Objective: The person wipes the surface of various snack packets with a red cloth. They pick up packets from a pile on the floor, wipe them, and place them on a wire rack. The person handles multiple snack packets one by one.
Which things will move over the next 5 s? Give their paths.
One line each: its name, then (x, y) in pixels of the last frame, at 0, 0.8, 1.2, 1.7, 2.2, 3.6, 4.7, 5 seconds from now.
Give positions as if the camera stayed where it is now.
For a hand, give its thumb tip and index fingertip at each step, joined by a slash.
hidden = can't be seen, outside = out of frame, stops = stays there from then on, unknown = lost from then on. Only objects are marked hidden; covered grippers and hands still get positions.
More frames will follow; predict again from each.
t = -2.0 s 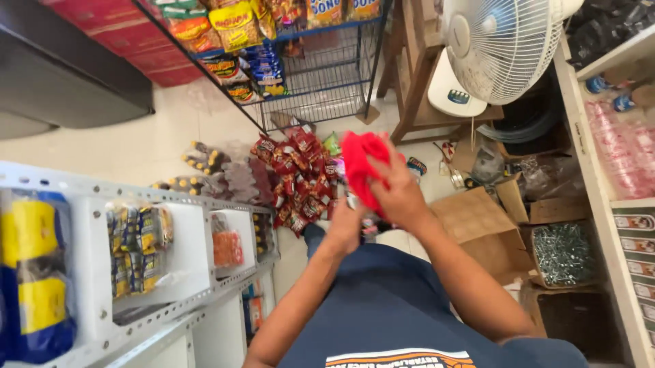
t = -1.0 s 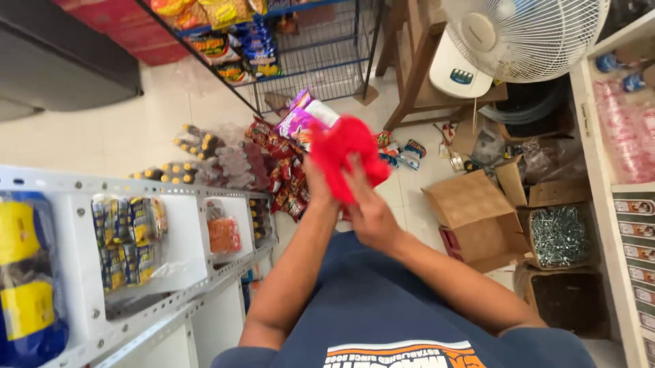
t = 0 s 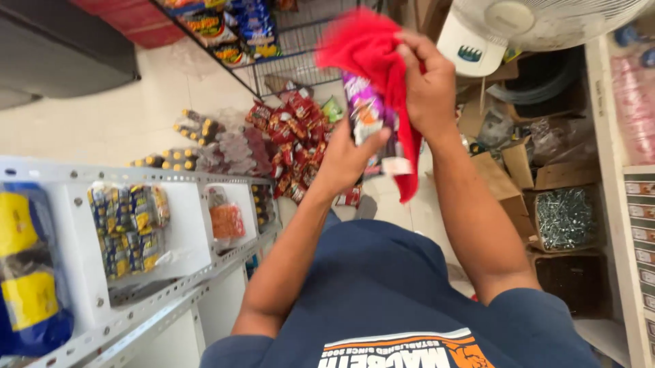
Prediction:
red cloth: (377, 66) (378, 190) (336, 182) (333, 150) (332, 132) (307, 128) (402, 98) (412, 112)
purple Tattoos snack packet: (370, 123) (368, 112) (321, 114) (309, 94) (318, 101) (291, 10) hidden hidden
purple Tattoos snack packet: hidden hidden hidden hidden (337, 136) (337, 136) (378, 166) (378, 157)
left hand: (385, 130)/(375, 116) (364, 145)/(366, 125) (324, 107)/(320, 111) (312, 103)/(311, 108) (320, 113)/(323, 108) (295, 123)/(300, 124) (373, 157)/(372, 156) (375, 156)/(374, 156)
right hand: (402, 48)/(392, 39) (371, 157)/(372, 141) (339, 150)/(345, 143) (326, 118)/(327, 114) (334, 105)/(333, 102) (304, 2)/outside (409, 98)/(408, 90) (418, 112)/(421, 101)

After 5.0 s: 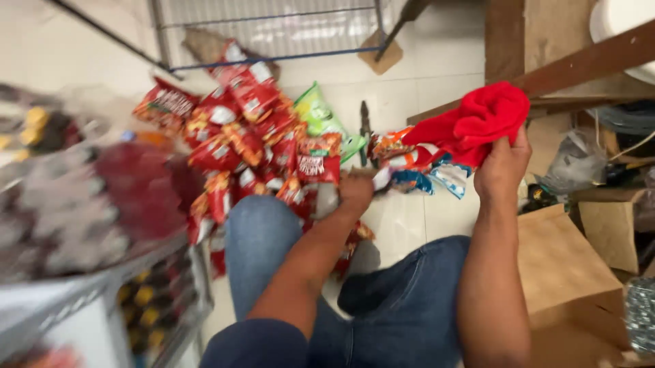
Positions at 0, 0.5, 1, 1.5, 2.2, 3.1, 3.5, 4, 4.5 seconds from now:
red cloth: (479, 123) outside hidden hidden hidden hidden hidden hidden hidden
purple Tattoos snack packet: (372, 182) outside hidden hidden hidden hidden hidden hidden hidden
left hand: (369, 183)/(365, 182) outside/(396, 348) unknown
right hand: (497, 125)/(508, 99) outside unknown

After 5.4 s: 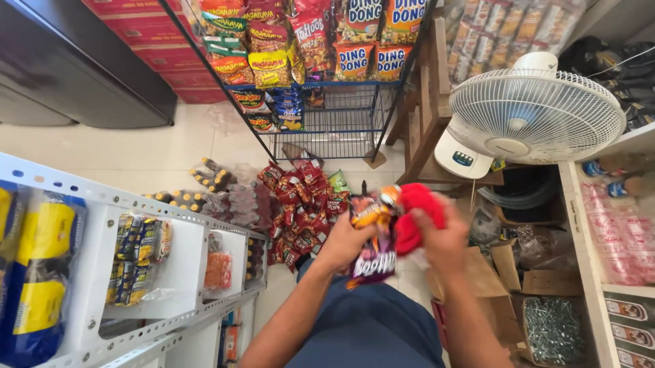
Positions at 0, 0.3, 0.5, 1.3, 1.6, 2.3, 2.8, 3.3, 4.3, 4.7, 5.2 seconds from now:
red cloth: (417, 213) (385, 217) (374, 226) (397, 217) (371, 239) (322, 261) (322, 282) (338, 272) (352, 249) (352, 251) (338, 268)
purple Tattoos snack packet: (372, 237) (370, 243) (349, 218) (376, 245) (354, 248) (296, 248) (293, 260) (298, 252) (335, 313) (339, 298) (326, 291)
left hand: (384, 234)/(380, 223) (374, 217)/(376, 227) (352, 195)/(357, 210) (390, 208)/(390, 222) (362, 217)/(374, 225) (298, 222)/(306, 229) (290, 236)/(296, 242) (283, 229)/(288, 232) (320, 249)/(343, 269) (339, 248)/(365, 262) (327, 236)/(359, 252)
right hand: (406, 215)/(419, 197) (375, 224)/(391, 191) (374, 236)/(377, 205) (389, 219)/(405, 191) (360, 244)/(387, 203) (317, 281)/(323, 248) (318, 298)/(320, 268) (332, 301)/(329, 285) (344, 256)/(355, 236) (354, 254)/(356, 237) (335, 276)/(344, 243)

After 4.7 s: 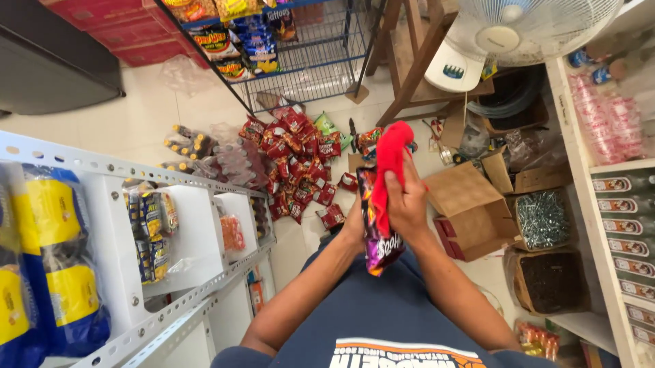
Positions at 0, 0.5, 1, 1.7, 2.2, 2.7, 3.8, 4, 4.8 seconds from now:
red cloth: (389, 169) (379, 188) (370, 183) (420, 153) (406, 201) (398, 183) (394, 161) (381, 173) (383, 171)
purple Tattoos snack packet: (376, 223) (366, 215) (374, 209) (383, 201) (352, 168) (369, 153) (364, 165) (354, 153) (367, 145)
left hand: (367, 174)/(393, 184) (358, 162)/(391, 171) (359, 159)/(396, 171) (378, 186)/(391, 191) (364, 160)/(360, 162) (394, 167)/(372, 151) (378, 184)/(358, 155) (373, 176)/(360, 151) (369, 159)/(385, 156)
right hand: (392, 171)/(389, 155) (379, 195)/(378, 163) (354, 232)/(353, 205) (417, 152)/(419, 147) (425, 187)/(424, 174) (393, 182)/(404, 153) (383, 162)/(382, 140) (371, 192)/(373, 168) (380, 181)/(382, 155)

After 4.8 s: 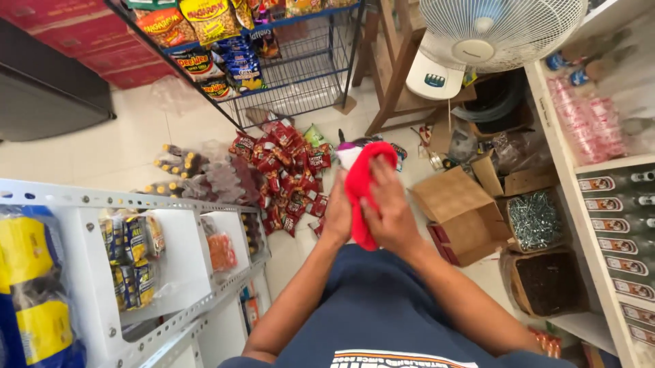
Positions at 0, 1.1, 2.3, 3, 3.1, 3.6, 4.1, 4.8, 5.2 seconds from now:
red cloth: (365, 184) (369, 191) (388, 184) (368, 156) (368, 175) (376, 170) (366, 177) (375, 155) (385, 179)
purple Tattoos snack packet: (350, 158) (346, 167) (308, 158) (339, 159) (337, 161) (339, 168) (344, 170) (359, 198) (358, 217)
left hand: (352, 173)/(369, 168) (353, 168)/(359, 170) (296, 146)/(311, 145) (353, 161)/(350, 164) (351, 157)/(347, 164) (356, 164)/(353, 166) (357, 172)/(349, 164) (375, 195)/(364, 166) (375, 215)/(376, 188)
right hand: (363, 195)/(364, 169) (357, 209)/(356, 187) (411, 175)/(408, 165) (363, 162)/(368, 143) (361, 170)/(367, 150) (375, 167)/(378, 157) (366, 182)/(370, 168) (378, 158)/(378, 149) (370, 179)/(371, 161)

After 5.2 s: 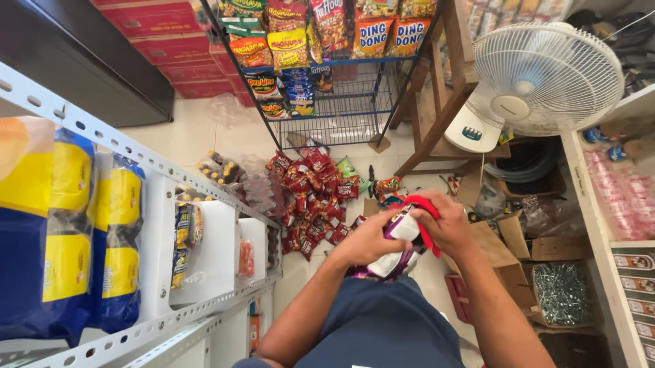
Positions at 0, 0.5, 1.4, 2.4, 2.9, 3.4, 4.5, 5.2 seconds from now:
red cloth: (422, 215) (412, 215) (437, 243) (414, 209) (424, 202) (438, 232) (400, 218) (417, 217)
purple Tattoos snack packet: (391, 245) (397, 258) (400, 261) (404, 241) (400, 226) (399, 235) (385, 253) (394, 245)
left hand: (408, 246)/(412, 221) (414, 261)/(414, 249) (412, 266)/(415, 251) (409, 210)/(416, 218) (396, 193)/(414, 208) (384, 196)/(407, 210) (377, 205)/(407, 217) (391, 198)/(401, 217)
right hand: (408, 211)/(410, 195) (409, 208)/(413, 199) (430, 218)/(430, 210) (416, 214)/(423, 190) (414, 214)/(424, 192) (438, 234)/(444, 215) (392, 229)/(399, 198) (406, 214)/(417, 191)

